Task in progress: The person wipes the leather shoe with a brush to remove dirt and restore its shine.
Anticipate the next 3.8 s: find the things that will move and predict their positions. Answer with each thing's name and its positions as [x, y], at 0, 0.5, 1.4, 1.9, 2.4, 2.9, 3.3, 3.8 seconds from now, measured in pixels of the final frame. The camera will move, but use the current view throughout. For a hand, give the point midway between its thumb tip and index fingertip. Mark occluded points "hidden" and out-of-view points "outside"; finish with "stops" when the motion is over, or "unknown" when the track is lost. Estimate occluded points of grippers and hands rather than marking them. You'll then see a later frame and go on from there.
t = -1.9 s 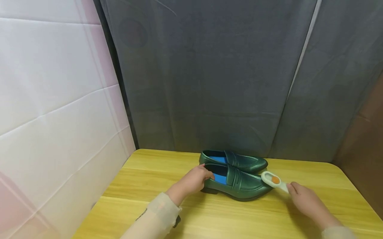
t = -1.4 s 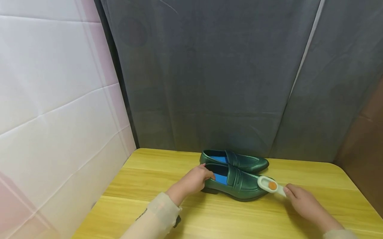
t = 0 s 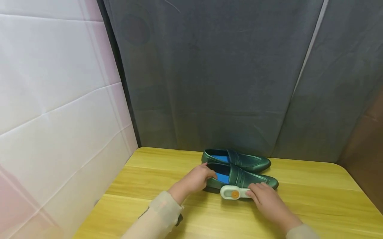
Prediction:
white shoe brush with orange button: [235, 193] [215, 192] [223, 199] [252, 199] [271, 192] [279, 183] [277, 180] [270, 179]
right hand: [238, 191] [219, 191] [228, 198] [254, 196] [271, 191] [280, 182] [280, 180] [272, 181]

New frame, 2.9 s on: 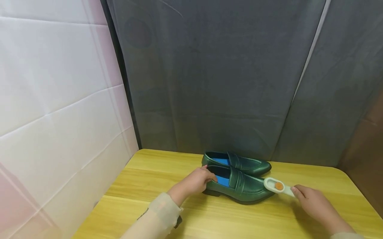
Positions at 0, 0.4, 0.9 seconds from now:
white shoe brush with orange button: [279, 187] [278, 184] [270, 182]
right hand: [281, 185] [280, 183] [272, 185]

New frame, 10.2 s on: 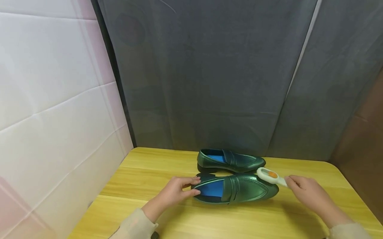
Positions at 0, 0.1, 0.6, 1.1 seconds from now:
white shoe brush with orange button: [272, 177] [275, 178] [280, 180] [266, 172]
right hand: [274, 180] [276, 178] [282, 182] [272, 178]

